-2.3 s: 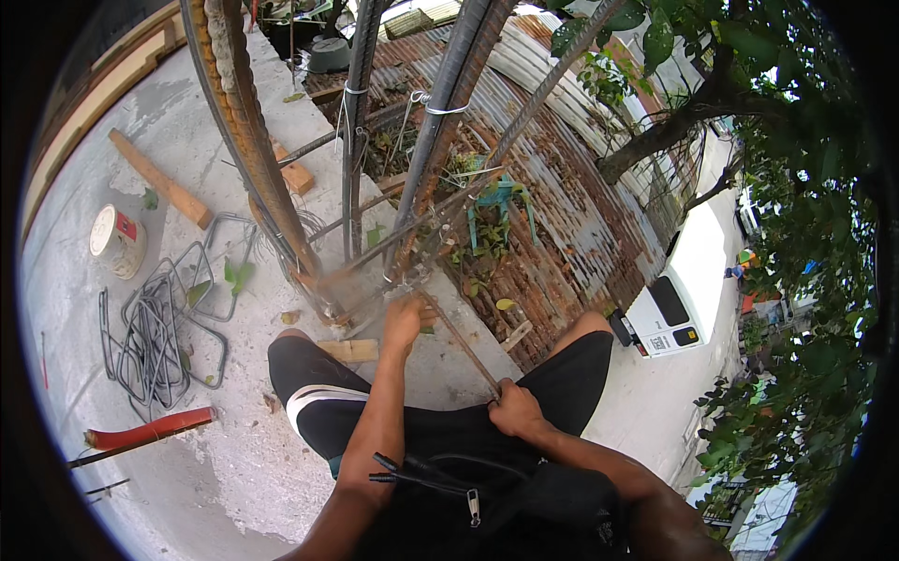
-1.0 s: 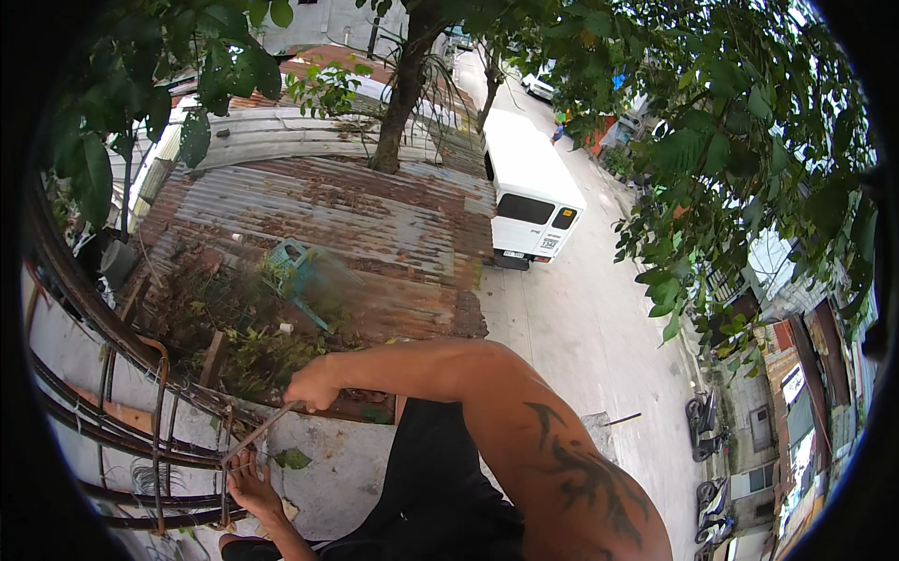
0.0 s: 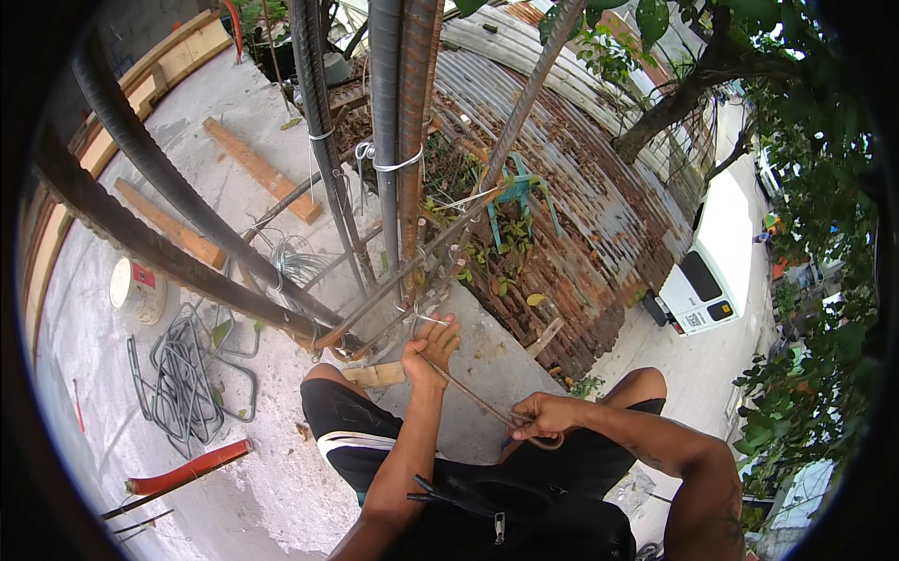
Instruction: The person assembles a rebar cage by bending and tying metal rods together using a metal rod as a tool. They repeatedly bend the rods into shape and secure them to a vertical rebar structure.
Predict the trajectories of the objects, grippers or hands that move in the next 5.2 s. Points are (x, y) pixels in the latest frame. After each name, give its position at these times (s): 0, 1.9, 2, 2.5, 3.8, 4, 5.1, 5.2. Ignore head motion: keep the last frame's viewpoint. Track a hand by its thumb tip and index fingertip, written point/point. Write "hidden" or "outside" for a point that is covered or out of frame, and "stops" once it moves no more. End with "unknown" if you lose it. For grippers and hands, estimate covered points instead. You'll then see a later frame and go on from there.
hooked rebar tying tool: (478, 400) (485, 341) (484, 338) (493, 352) (494, 365) (495, 373) (429, 382) (428, 382)
left hand: (424, 341)/(440, 316) (440, 331)/(399, 323) (441, 332)/(400, 324) (436, 335)/(395, 331) (428, 309)/(407, 303) (426, 312)/(406, 305) (286, 273)/(285, 277) (285, 273)/(283, 277)
right hand: (513, 437)/(516, 433) (512, 373)/(516, 369) (511, 368)/(515, 362) (535, 386)/(521, 396) (539, 378)/(541, 373) (531, 382)/(536, 373) (471, 382)/(471, 378) (470, 380)/(470, 374)

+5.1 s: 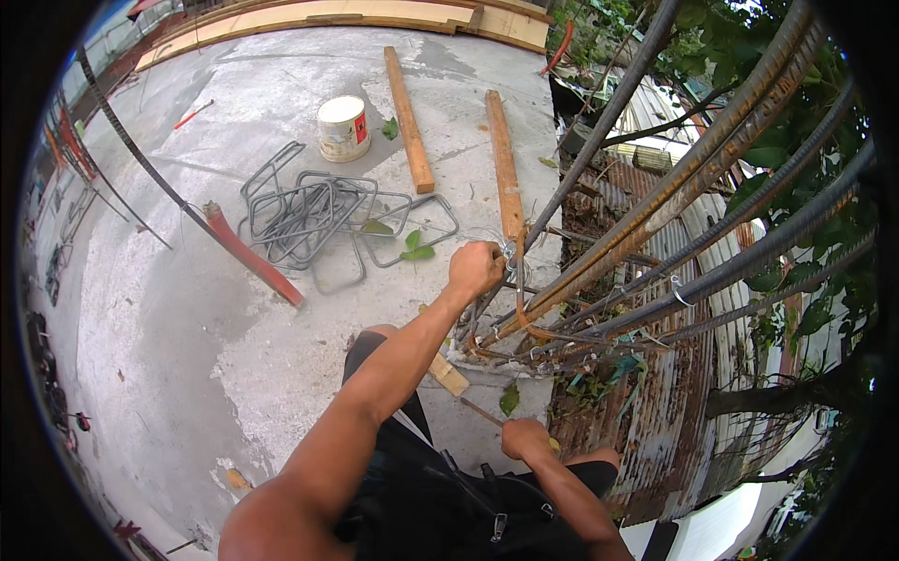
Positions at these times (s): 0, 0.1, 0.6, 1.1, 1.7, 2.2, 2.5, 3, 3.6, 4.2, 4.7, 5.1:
hooked rebar tying tool: (485, 414) (484, 413) hidden hidden hidden hidden hidden (440, 364) (417, 356) (353, 387) (263, 402) (237, 478)
short piece of silver tie wire: (506, 252) (511, 251) hidden hidden (187, 383) (222, 429) (283, 443) (357, 450) (386, 431) (377, 439) (285, 424) (278, 439)
left hand: (501, 260)/(494, 260) (499, 259)/(493, 258) (502, 257)/(498, 255) (383, 318)/(374, 345) (233, 388)/(237, 401) (165, 410)/(204, 408) (307, 428)/(325, 426) (440, 444)/(424, 423) (409, 453)/(383, 446) (387, 438)/(362, 428) (264, 440)/(292, 456) (292, 500)/(302, 496)
right hand: (511, 440)/(510, 439) (511, 439)/(512, 436) (515, 435)/(524, 427) (526, 426)/(525, 418) (530, 418)/(533, 414) (512, 417)/(518, 409) (498, 414)/(507, 401) (459, 432)/(456, 427) (440, 426)/(441, 424) (413, 460)/(400, 454) (323, 446)/(334, 438) (273, 477)/(288, 496)

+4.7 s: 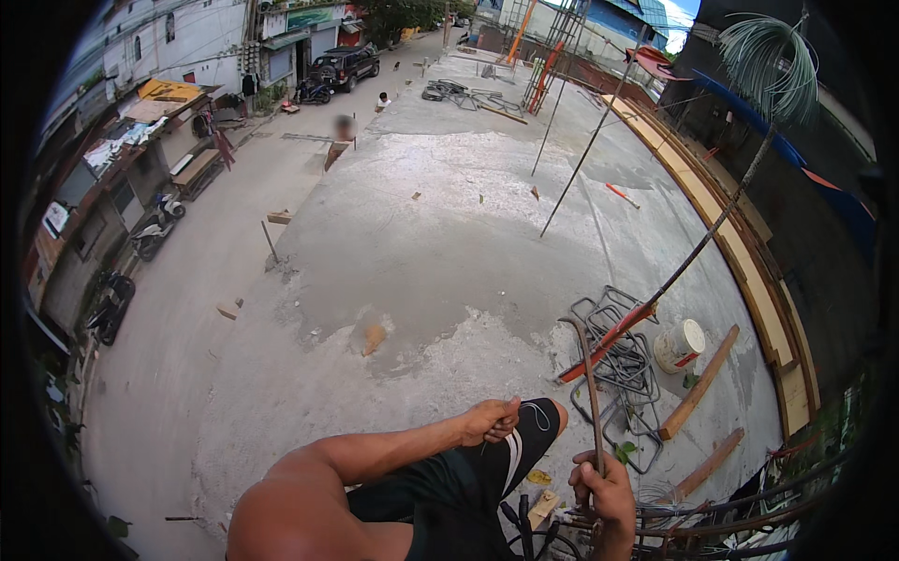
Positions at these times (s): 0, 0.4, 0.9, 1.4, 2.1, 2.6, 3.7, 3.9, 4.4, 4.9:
hooked rebar tying tool: (594, 407) (493, 383) (632, 398) (632, 508) (580, 524) (564, 555) hidden hidden hidden hidden
short piece of silver tie wire: (535, 414) (524, 411) (509, 408) (525, 468) (544, 537) (560, 537) outside outside outside outside
left hand: (511, 397)/(499, 421) (377, 395)/(384, 405) (493, 404)/(488, 415) (561, 523)/(542, 523) (554, 539)/(542, 536) (557, 526)/(542, 526) (624, 554)/outside outside outside outside
right hand: (585, 458)/(571, 461) (513, 418)/(496, 432) (573, 456)/(573, 450) (558, 544)/(574, 536) (526, 551)/(529, 546) outside unknown

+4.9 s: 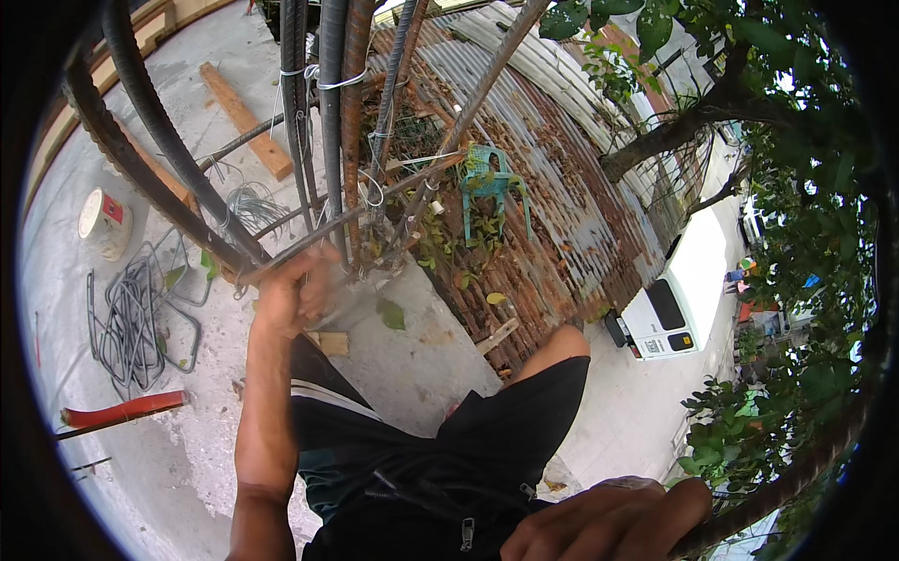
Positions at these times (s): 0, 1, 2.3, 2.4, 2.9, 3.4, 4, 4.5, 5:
hooked rebar tying tool: (801, 474) (552, 345) hidden hidden (539, 313) (518, 275) (531, 272) (526, 286) (485, 309)
short piece of silver tie wire: (358, 203) (351, 203) hidden hidden (386, 190) (369, 204) (379, 205) (351, 228) (370, 214)
left hand: (313, 246)/(333, 255) (305, 245)/(322, 254) (350, 225)/(347, 222) (344, 223)/(341, 221) (330, 237)/(337, 231) (312, 230)/(321, 235) (322, 240)/(329, 237) (330, 250)/(344, 258) (389, 221)/(417, 216)
right hand: outside/(635, 552) (639, 426)/(648, 394) (484, 348)/(478, 333) (479, 352)/(474, 337) (599, 370)/(596, 365) (609, 367)/(610, 341) (634, 379)/(658, 354) (597, 453)/(615, 409) (588, 436)/(600, 400)

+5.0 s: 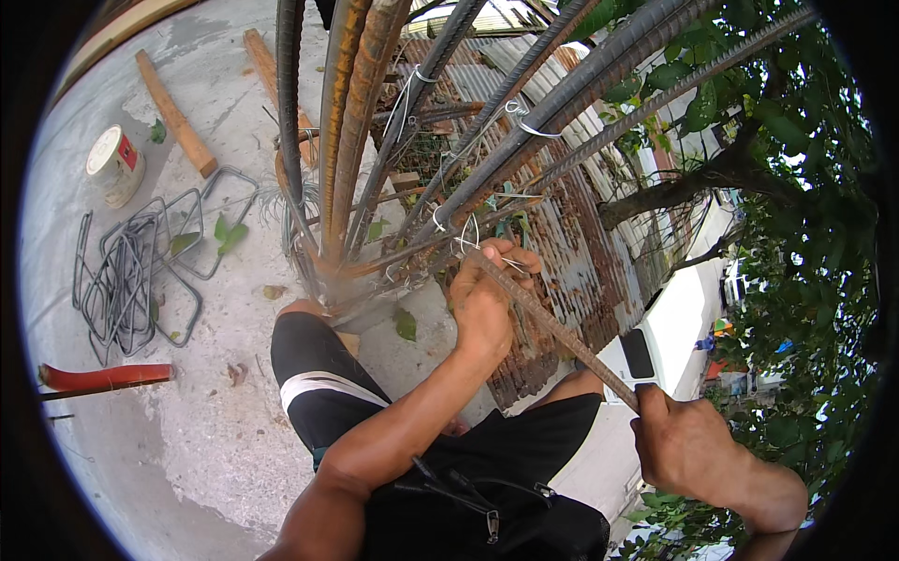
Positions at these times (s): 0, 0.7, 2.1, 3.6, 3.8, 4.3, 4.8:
hooked rebar tying tool: (562, 334) (510, 398) (611, 373) (391, 381) (323, 409) (469, 379) (484, 367)
short piece of silver tie wire: (465, 234) (473, 242) (469, 228) (435, 242) (419, 242) (434, 234) (445, 243)
left hand: (487, 245)/(505, 245) (475, 287)/(515, 256) (486, 236)/(470, 254) (478, 272)/(429, 215) (461, 289)/(408, 237) (451, 292)/(415, 240) (454, 281)/(415, 235)
right hand: (634, 436)/(647, 408) (534, 497)/(550, 451) (616, 448)/(622, 407) (380, 452)/(379, 454) (327, 474)/(328, 477) (449, 459)/(453, 462) (462, 458)/(454, 424)

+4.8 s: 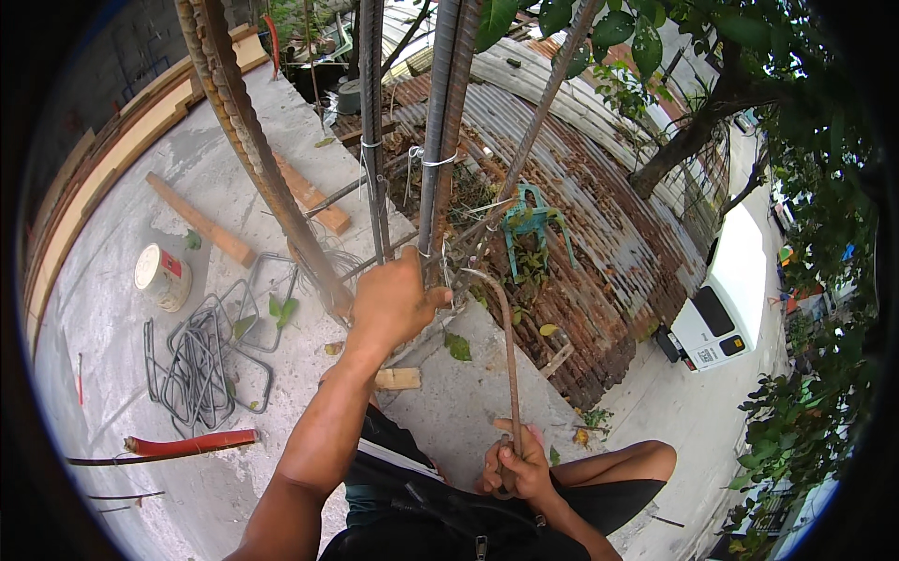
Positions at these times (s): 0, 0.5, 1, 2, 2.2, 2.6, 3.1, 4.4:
hooked rebar tying tool: (511, 365) (500, 363) (497, 361) (391, 377) (424, 373) (475, 350) (501, 324) (519, 340)
short piece of silver tie wire: (447, 266) (443, 267) (443, 266) (437, 271) (422, 265) (431, 254) (441, 260) hidden
left hand: (451, 296)/(411, 268) (448, 298)/(411, 273) (439, 278)/(412, 271) (434, 281)/(417, 270) (436, 281)/(415, 267) (451, 255)/(407, 262) (455, 261)/(400, 253) (450, 254)/(411, 238)
right hand: (505, 450)/(497, 422) (506, 445)/(491, 419) (515, 474)/(524, 441) (387, 455)/(385, 461) (434, 433)/(439, 436) (506, 410)/(509, 407) (539, 395)/(546, 383) (556, 400)/(540, 409)

